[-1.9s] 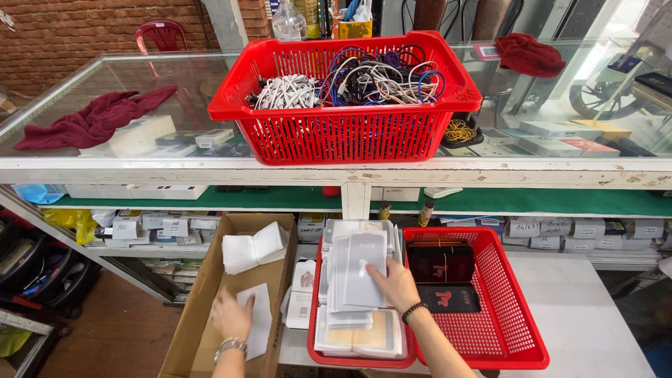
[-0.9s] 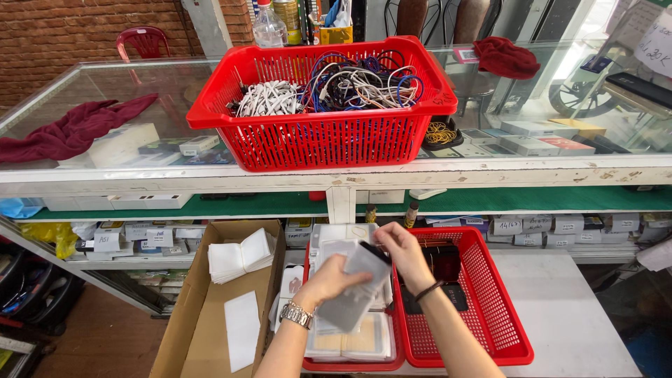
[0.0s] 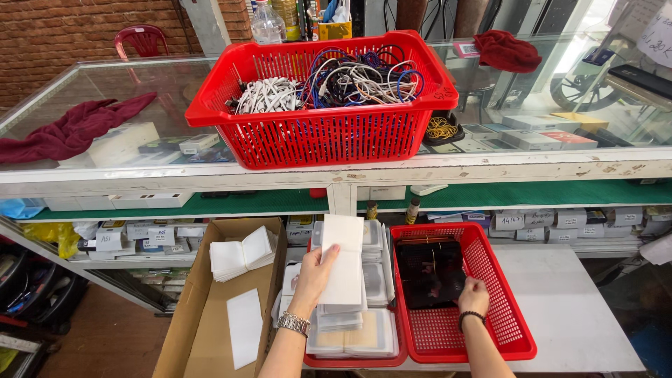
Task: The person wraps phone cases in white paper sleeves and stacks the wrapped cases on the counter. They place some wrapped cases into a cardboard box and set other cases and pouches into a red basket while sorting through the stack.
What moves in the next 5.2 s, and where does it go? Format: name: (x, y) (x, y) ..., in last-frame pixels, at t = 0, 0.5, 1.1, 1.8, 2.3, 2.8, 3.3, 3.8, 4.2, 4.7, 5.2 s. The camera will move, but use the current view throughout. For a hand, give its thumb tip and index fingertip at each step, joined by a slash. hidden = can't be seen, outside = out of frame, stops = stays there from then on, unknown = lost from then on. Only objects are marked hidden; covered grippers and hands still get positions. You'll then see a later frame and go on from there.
white paper sleeve: (341, 259) (235, 292) (237, 321) (237, 321) (237, 321) (237, 321) (237, 321) hidden hidden hidden hidden
white paper sleeve: hidden (343, 274) (347, 251) (343, 249) (354, 275) (328, 262) (271, 276) (237, 322) stops
white paper sleeve: hidden hidden hidden hidden hidden (341, 284) (341, 284) (365, 257) (345, 244) (353, 272) (340, 258)
black screen protector: hidden hidden (344, 250) (342, 246) (356, 255) (440, 274) (439, 302) stops
black screen protector: hidden hidden hidden hidden hidden hidden (337, 278) (368, 257) (346, 245) (366, 231) (439, 253)
left hand: (337, 247)/(342, 255) (233, 287)/(221, 290) (336, 230)/(336, 224) (341, 225)/(345, 225) (363, 258)/(362, 257) (323, 240)/(327, 245) (259, 254)/(258, 256) (285, 247)/(258, 237) (341, 222)/(346, 223) (366, 258)/(366, 257) (339, 251)/(342, 255)
right hand: (468, 264)/(467, 270) (377, 250)/(387, 254) (354, 251)/(355, 242) (353, 269)/(348, 262) (368, 230)/(367, 226) (478, 252)/(484, 251) (355, 254)/(369, 240) (367, 253)/(379, 241) (353, 269)/(350, 267) (376, 221)/(373, 222) (476, 229)/(476, 233)

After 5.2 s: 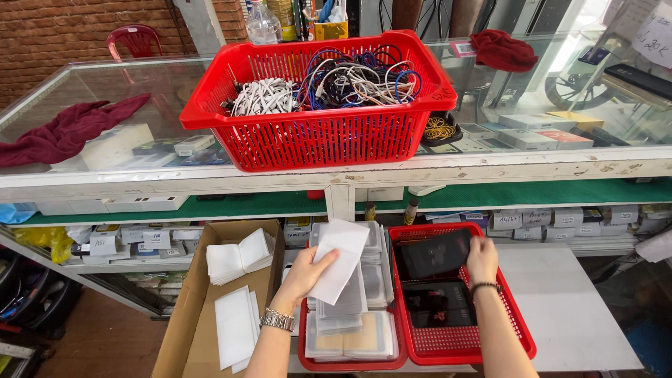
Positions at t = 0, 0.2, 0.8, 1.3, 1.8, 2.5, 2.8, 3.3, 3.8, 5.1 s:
white paper sleeve: (338, 260) (334, 258) (239, 326) (235, 332) (235, 332) hidden hidden hidden hidden hidden
white paper sleeve: (344, 297) (344, 297) (345, 273) (348, 250) (362, 279) (241, 318) (234, 321) (234, 321) (234, 321) hidden
white paper sleeve: hidden hidden hidden (339, 289) (339, 289) (339, 289) (338, 278) (341, 257) (349, 271) (224, 334)
white paper sleeve: hidden hidden hidden hidden hidden hidden hidden (339, 307) (339, 307) (351, 270)
black screen protector: (437, 253) (436, 287) (442, 302) (442, 302) (442, 302) hidden hidden hidden hidden hidden
black screen protector: hidden hidden (347, 273) (348, 250) (363, 246) (431, 297) (446, 303) (446, 303) (446, 303) hidden
black screen protector: hidden hidden hidden hidden hidden (341, 277) (340, 278) (343, 256) (355, 237) (444, 302)
left hand: (337, 253)/(341, 256) (332, 248)/(336, 251) (240, 299)/(197, 295) (342, 223)/(348, 224) (364, 260)/(366, 261) (241, 297)/(198, 287) (294, 248)/(261, 233) (332, 229)/(331, 224) (358, 254)/(359, 256) (249, 283)/(202, 275)
right hand: (474, 229)/(473, 232) (465, 262)/(473, 262) (347, 269)/(359, 264) (354, 262)/(350, 254) (366, 231)/(370, 225) (450, 269)/(482, 260) (343, 272)/(369, 262) (346, 259)/(347, 245) (361, 233)/(366, 220) (349, 272)/(368, 256)

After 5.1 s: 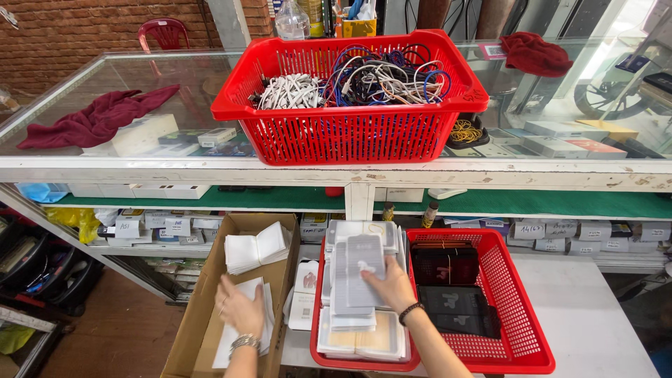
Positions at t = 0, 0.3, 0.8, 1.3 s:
white paper sleeve: (237, 323) (229, 335) stops
white paper sleeve: (364, 270) (358, 252) (368, 273) (352, 269)
black screen protector: (364, 270) (357, 251) (378, 243) (458, 287)
left hand: (262, 276)/(219, 264) (343, 224)/(346, 221) (378, 254)/(378, 255) (354, 241)/(356, 242)
right hand: (362, 272)/(382, 257) (364, 257)/(365, 244) (383, 231)/(385, 222) (485, 265)/(485, 268)

